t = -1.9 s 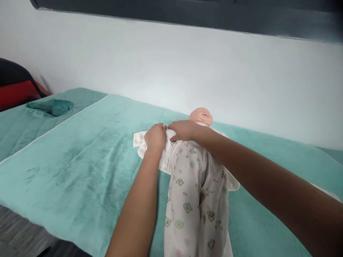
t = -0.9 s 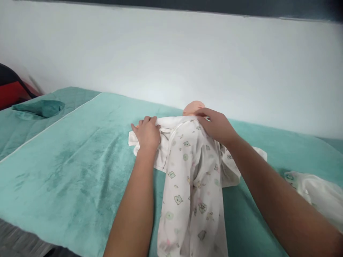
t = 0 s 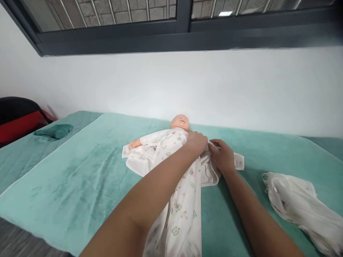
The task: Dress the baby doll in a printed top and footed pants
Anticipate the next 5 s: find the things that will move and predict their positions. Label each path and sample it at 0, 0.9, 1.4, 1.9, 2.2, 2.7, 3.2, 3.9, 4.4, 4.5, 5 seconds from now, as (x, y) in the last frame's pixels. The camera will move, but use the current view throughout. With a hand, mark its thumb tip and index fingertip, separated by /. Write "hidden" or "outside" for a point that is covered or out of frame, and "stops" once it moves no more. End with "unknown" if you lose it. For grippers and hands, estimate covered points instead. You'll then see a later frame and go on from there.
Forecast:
white pants with green and pink print: (181, 196) (181, 196) (172, 191) (172, 194) (171, 197) (175, 196) (181, 188) (178, 206) (178, 207) (178, 211) (178, 232)
white top with faint green and pink print: (209, 166) (202, 168) stops
left hand: (202, 146)/(203, 143) (169, 134)/(169, 132) (167, 140)/(162, 143) (166, 139)/(156, 151) (166, 147)/(160, 152) (165, 158)/(161, 158) (166, 157)/(164, 157) (161, 219)/(157, 195) outside/(162, 198) outside/(163, 198) outside/(161, 233)
right hand: (210, 145)/(210, 142) (197, 147)/(196, 139) (185, 154)/(189, 141) (186, 155)/(199, 159) (187, 163)/(195, 164) (186, 164)/(196, 167) (189, 165)/(191, 162) (189, 229)/(191, 195) unknown

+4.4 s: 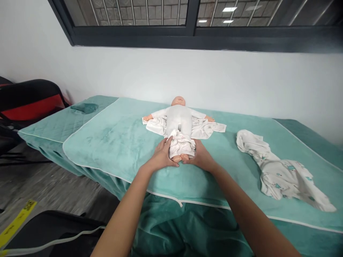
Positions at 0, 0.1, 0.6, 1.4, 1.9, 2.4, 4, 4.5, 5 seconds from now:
baby doll with white cloth body: (178, 121) (178, 121) (178, 121) (178, 121) hidden hidden (183, 126) (167, 112) (139, 113)
white pants with green and pink print: (181, 146) (181, 145) (181, 154) (184, 162) (195, 141) (196, 123) (160, 162) stops
left hand: (179, 166)/(173, 137) (180, 167)/(173, 137) (178, 161)/(173, 147) (177, 168)/(170, 169) (184, 96)/(166, 103) (172, 76)/(154, 83) (174, 123)/(173, 128) (156, 107)/(156, 111) unknown

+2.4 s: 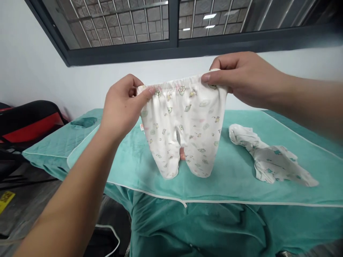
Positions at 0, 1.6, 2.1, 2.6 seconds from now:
baby doll with white cloth body: hidden (180, 128) (164, 117) (137, 122)
white pants with green and pink print: (182, 123) (161, 164) stops
left hand: (158, 89)/(144, 96) (170, 126)/(169, 130) (151, 114)/(152, 117) unknown
right hand: (204, 78)/(214, 85) (175, 109)/(181, 107) unknown

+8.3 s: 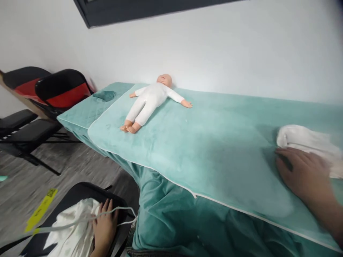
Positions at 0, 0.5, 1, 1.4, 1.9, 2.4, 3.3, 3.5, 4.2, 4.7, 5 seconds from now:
white top with teal print: (305, 141) (305, 141) (273, 133) (258, 154) (244, 155) (290, 123) (233, 151) (219, 150) (213, 132) stops

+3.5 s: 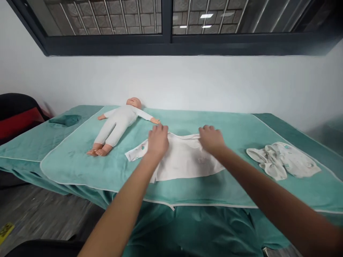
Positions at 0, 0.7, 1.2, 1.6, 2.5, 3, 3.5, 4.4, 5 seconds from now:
white top with teal print: (185, 157) (180, 142) stops
left hand: (163, 135)/(167, 131) (170, 133)/(169, 124) (174, 129)/(170, 124) (171, 128)/(168, 122) (171, 129)/(170, 126) (171, 129)/(170, 126) (171, 133)/(172, 133) (137, 134)/(140, 131) (140, 136)/(144, 135)
right hand: (203, 136)/(201, 133) (188, 134)/(188, 123) (180, 128)/(183, 122) (180, 128)/(185, 122) (179, 133)/(181, 128) (178, 132)/(180, 126) (177, 135)/(179, 129) (176, 145)/(179, 137) (210, 133)/(211, 131)

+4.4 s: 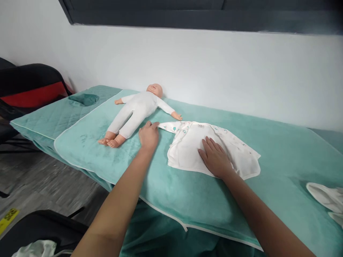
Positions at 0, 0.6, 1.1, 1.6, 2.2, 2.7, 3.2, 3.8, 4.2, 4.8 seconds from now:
left hand: (155, 128)/(159, 125) (157, 131)/(163, 130) (157, 130)/(161, 129) (157, 130)/(161, 129) (157, 125)/(153, 122) (152, 126)/(151, 121) (166, 129)/(168, 126) (166, 129)/(167, 129) (165, 128)/(165, 133) (172, 151)/(175, 143)
right hand: (201, 151)/(204, 141) (250, 146)/(251, 142) unknown

